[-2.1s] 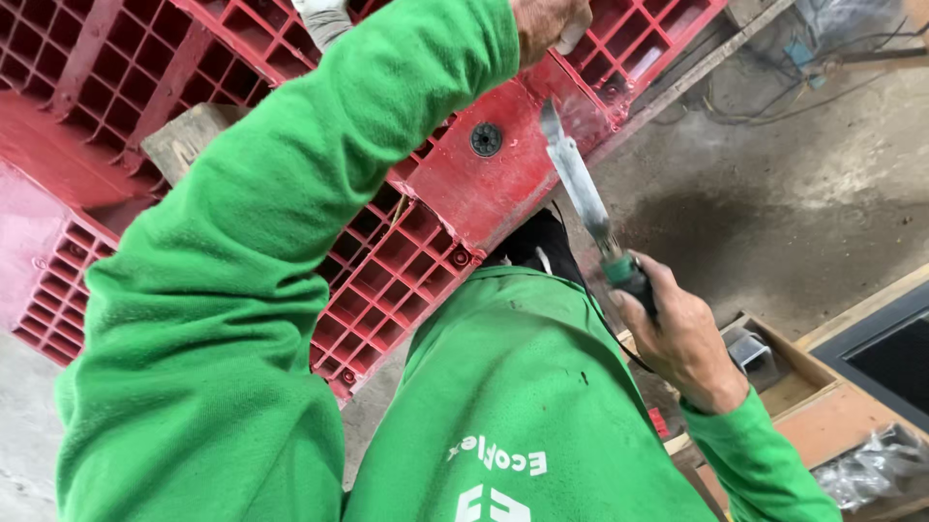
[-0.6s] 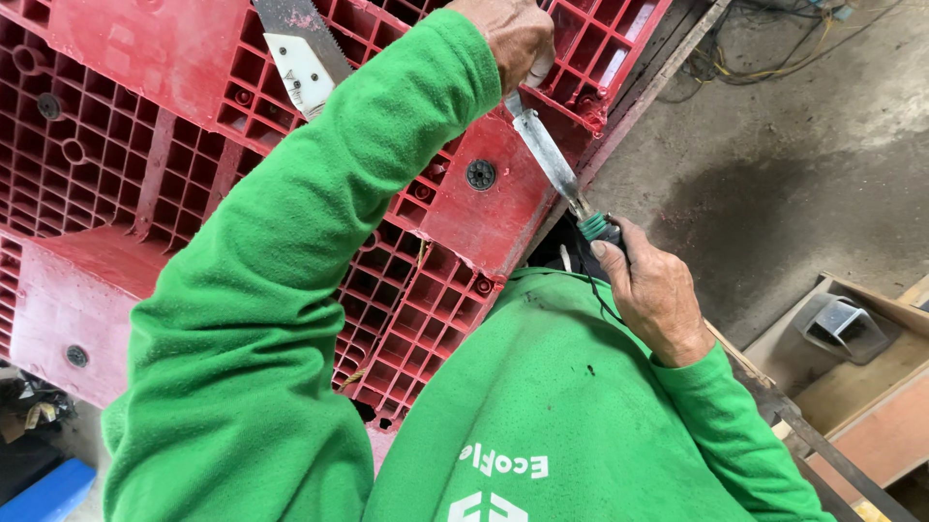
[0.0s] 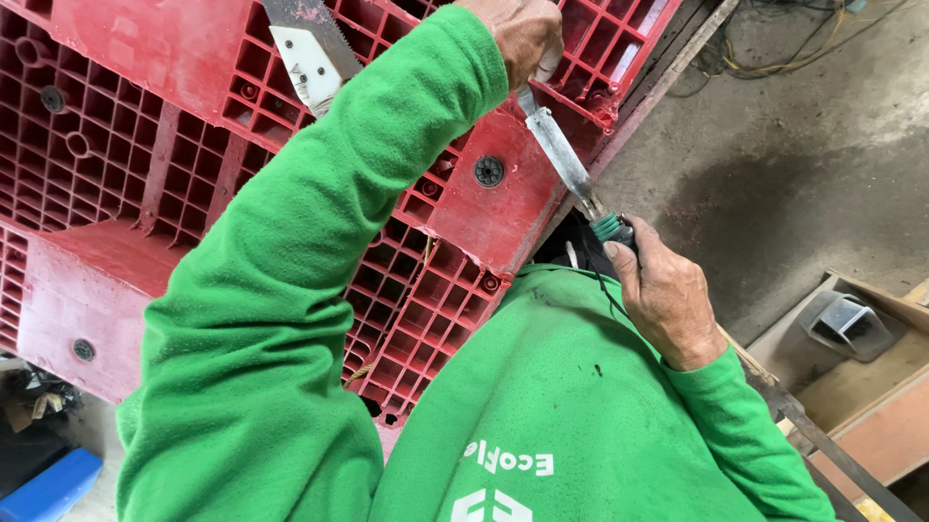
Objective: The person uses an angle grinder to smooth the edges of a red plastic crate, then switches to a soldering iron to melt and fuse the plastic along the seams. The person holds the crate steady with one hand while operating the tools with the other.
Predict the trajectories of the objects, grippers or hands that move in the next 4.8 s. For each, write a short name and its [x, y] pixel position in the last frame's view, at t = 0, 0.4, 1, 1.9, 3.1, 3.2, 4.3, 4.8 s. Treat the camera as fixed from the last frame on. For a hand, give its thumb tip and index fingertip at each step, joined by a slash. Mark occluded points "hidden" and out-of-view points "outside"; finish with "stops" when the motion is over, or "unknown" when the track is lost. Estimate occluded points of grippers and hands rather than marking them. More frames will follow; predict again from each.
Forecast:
soldering iron with green and black handle: [584, 193] [584, 192] [585, 197] [582, 203] [596, 199] stops
left hand: [518, 64]/[532, 68] [519, 63]/[535, 67] [519, 71]/[533, 75] [518, 70]/[520, 72] [525, 63]/[541, 67] [525, 63]/[541, 67] [525, 60]/[545, 66] [539, 69]/[549, 71]
right hand: [610, 247]/[623, 216] [609, 245]/[622, 216] [611, 250]/[621, 221] [606, 255]/[619, 225] [619, 252]/[636, 225] stops

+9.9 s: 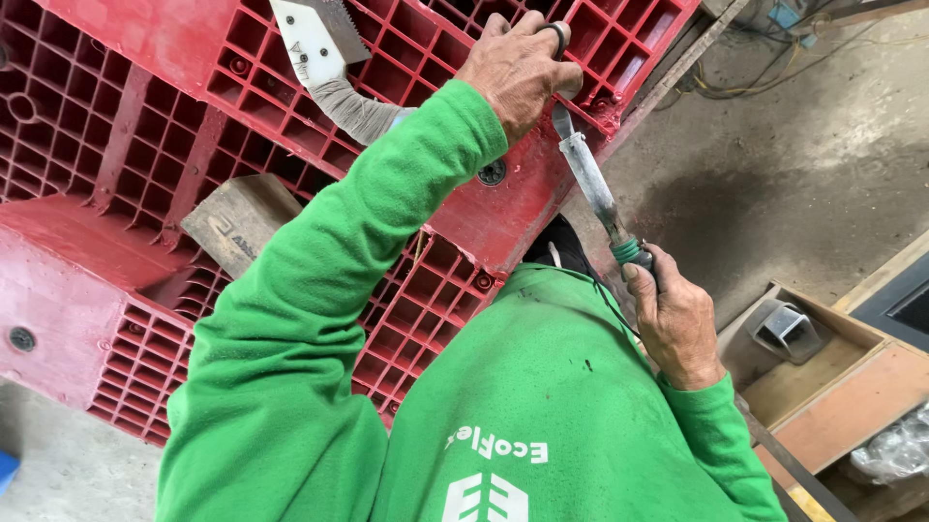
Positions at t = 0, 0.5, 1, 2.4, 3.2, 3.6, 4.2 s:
soldering iron with green and black handle: [607, 215] [608, 217] [611, 216] [625, 209] stops
left hand: [547, 88]/[566, 94] [543, 88]/[569, 92] [549, 85]/[575, 87] [564, 88]/[589, 79] stops
right hand: [630, 268]/[640, 244] [629, 274]/[645, 249] [631, 273]/[641, 251] [646, 262]/[660, 241] stops

